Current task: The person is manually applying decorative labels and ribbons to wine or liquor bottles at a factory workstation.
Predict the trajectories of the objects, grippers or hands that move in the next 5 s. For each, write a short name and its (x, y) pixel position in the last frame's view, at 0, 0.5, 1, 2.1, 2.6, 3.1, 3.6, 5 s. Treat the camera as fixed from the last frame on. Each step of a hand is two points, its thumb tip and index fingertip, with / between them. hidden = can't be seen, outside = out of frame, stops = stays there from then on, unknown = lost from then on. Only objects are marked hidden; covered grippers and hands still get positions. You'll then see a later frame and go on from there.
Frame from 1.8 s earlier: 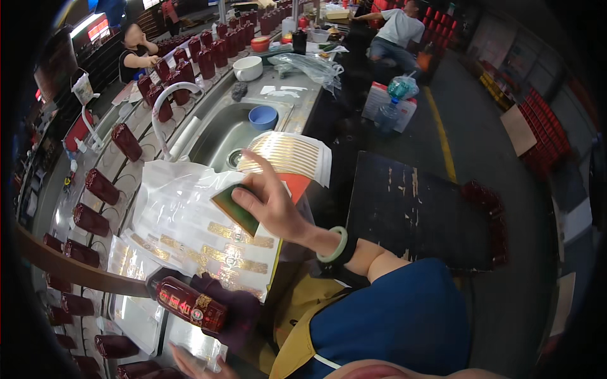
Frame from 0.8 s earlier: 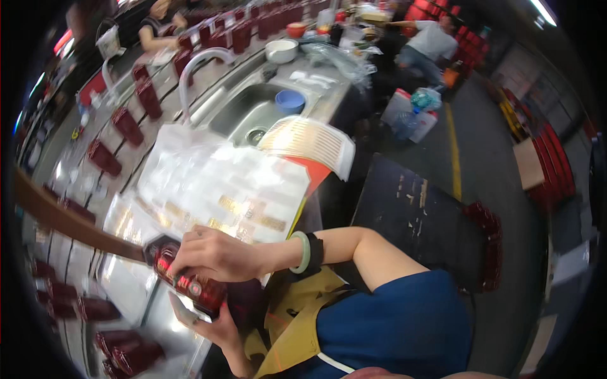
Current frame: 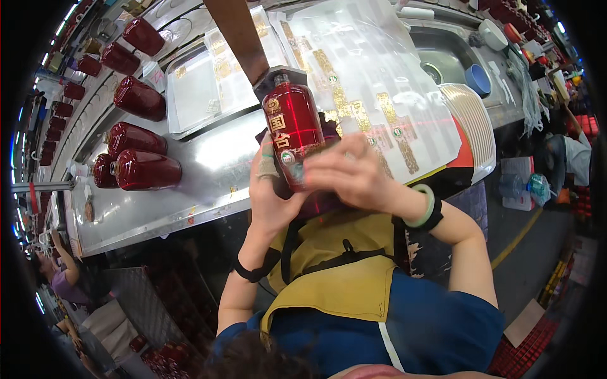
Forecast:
green squeegee card: (313, 157) (320, 146) (310, 153) (337, 169) (335, 160) (332, 154) (337, 147) (308, 141)
left hand: (312, 180)/(271, 136) (309, 179)/(271, 136) (309, 178)/(276, 142) (306, 182)/(279, 149) (306, 182)/(278, 148) (306, 182)/(284, 155) (305, 184)/(287, 156) (303, 181)/(269, 142)
right hand: (324, 181)/(310, 182) (332, 176)/(319, 174) (326, 157)/(317, 152) (342, 159)/(336, 146) (335, 150)/(332, 136) (315, 156)/(329, 134) (320, 147)/(335, 130) (317, 144)/(308, 126)

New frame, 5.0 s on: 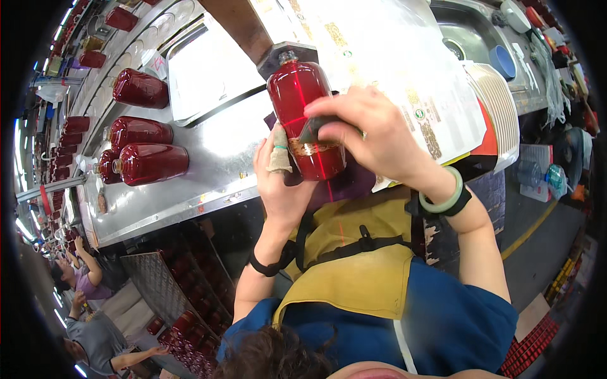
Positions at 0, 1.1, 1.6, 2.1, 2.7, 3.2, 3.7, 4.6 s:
red glass liquor bottle: (306, 117) (307, 116) (306, 118) (309, 116) (307, 116) (301, 117) (299, 118) (298, 106)
green squeegee card: (321, 128) (315, 173) (364, 104) (345, 113) (326, 133) hidden hidden hidden
left hand: (316, 165)/(278, 126) (317, 168)/(283, 127) (317, 171)/(310, 138) (320, 168)/(306, 133) (319, 164)/(301, 136) (317, 159)/(279, 128) (315, 166)/(276, 133) (318, 162)/(281, 123)
right hand: (330, 131)/(320, 112) (341, 171)/(329, 176) (360, 114)/(362, 100) (346, 115)/(346, 101) (346, 143)/(331, 142) (322, 175)/(311, 171) (325, 148)/(317, 137) (321, 173)/(310, 166)

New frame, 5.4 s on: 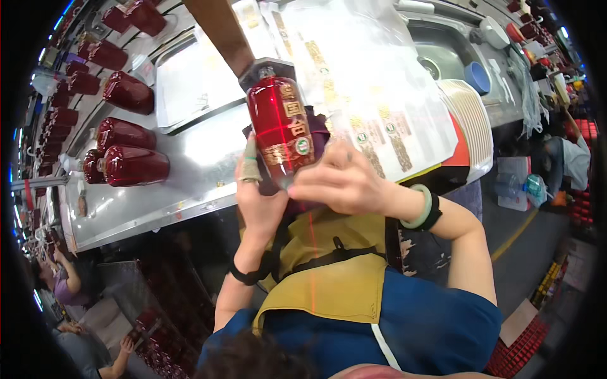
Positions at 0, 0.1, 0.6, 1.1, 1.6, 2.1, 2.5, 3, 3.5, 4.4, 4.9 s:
green squeegee card: (290, 181) (300, 156) (292, 177) (275, 191) (274, 131) (275, 70) (266, 69) (317, 165) (356, 138) (327, 197) (321, 196)
left hand: (297, 175)/(254, 136) (299, 174)/(256, 134) (302, 177)/(261, 137) (296, 175)/(260, 142) (296, 177)/(246, 141) (296, 175)/(254, 134) (296, 178)/(255, 136) (290, 183)/(277, 160) (298, 177)/(268, 131) (198, 100)/(196, 90) (269, 137)/(261, 122)
right hand: (311, 191)/(295, 189) (319, 169)/(304, 164) (319, 180)/(304, 176) (299, 186)/(287, 176) (297, 181)/(284, 176) (280, 84)/(273, 67) (281, 73)/(273, 69) (320, 156)/(330, 129) (363, 127)/(357, 115) (303, 198)/(297, 181) (308, 186)/(295, 173)

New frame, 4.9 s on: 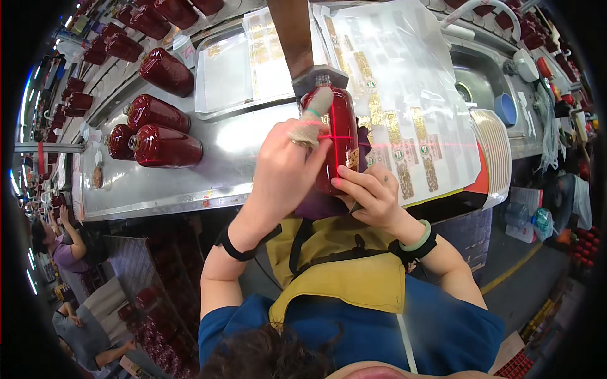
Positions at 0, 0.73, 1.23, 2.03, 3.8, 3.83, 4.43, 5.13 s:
red glass liquor bottle: (334, 137) (316, 138) (324, 134) (337, 132) (331, 138) stops
green squeegee card: (356, 205) hidden hidden hidden (372, 124) stops
square gold character decal: (322, 123) (307, 128) (310, 127) (344, 122) (333, 131) stops
left hand: (319, 143)/(316, 128) (135, 192)/(134, 166) (127, 215)/(130, 177) (266, 116)/(269, 96) (319, 126)/(309, 104) (319, 126)/(310, 104) (323, 125)/(312, 105) (297, 119)/(309, 110)
right hand: (344, 193)/(337, 179) (332, 193)/(326, 180) (321, 194)/(315, 186) (343, 194)/(337, 181) (338, 125)/(353, 125) (338, 125)/(353, 125) (337, 123)/(354, 121) (344, 119)/(354, 119)

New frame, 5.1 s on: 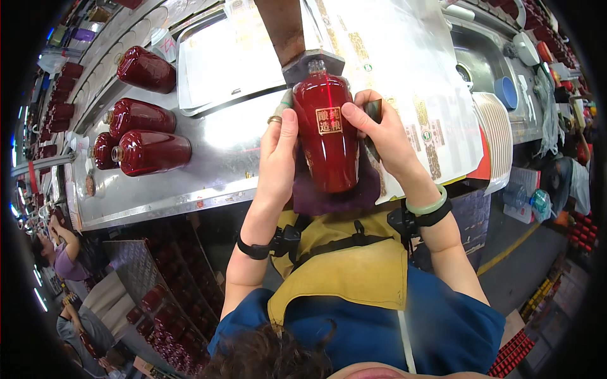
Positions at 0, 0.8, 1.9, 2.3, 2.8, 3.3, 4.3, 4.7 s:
green squeegee card: (373, 116) (371, 116) (364, 151) (355, 164) (354, 163) (354, 163) (363, 114) (361, 115)
right hand: (340, 109)/(351, 107) (335, 115)/(349, 106) (362, 135)/(362, 123) (348, 148)/(351, 136) (347, 148)/(351, 136) (346, 148)/(350, 138) (335, 112)/(345, 110) (333, 119)/(344, 111)

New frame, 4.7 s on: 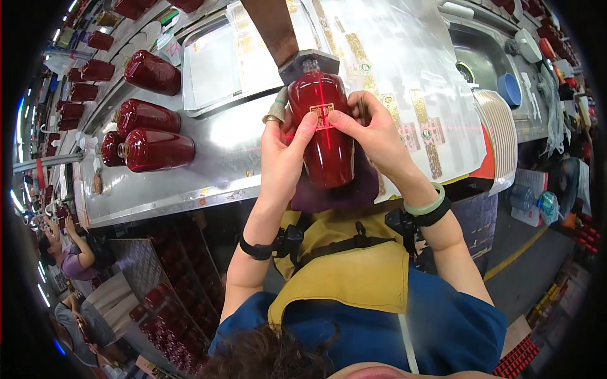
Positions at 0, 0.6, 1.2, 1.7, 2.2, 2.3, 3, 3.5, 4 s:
green squeegee card: (358, 112) (358, 98) (284, 86) (312, 108) (315, 116) (316, 118) (309, 148) (344, 130) (338, 178)
square gold character decal: (322, 117) (322, 116) (322, 116) (322, 116) (322, 116) (322, 116) (322, 116) (320, 117) (298, 113)
left hand: (312, 113)/(298, 91) (330, 121)/(300, 95) (232, 144)/(246, 115) (231, 149)/(251, 118) (228, 150)/(254, 118) (232, 148)/(259, 116) (232, 144)/(266, 114) (334, 173)/(306, 132) (323, 175)/(279, 123)
right hand: (329, 116)/(341, 109) (362, 92)/(349, 72) (304, 87)/(300, 81) (337, 124)/(325, 122) (339, 166)/(326, 169) (327, 119)/(320, 103) (334, 153)/(321, 158) (358, 141)/(354, 137) (363, 175)/(357, 171)

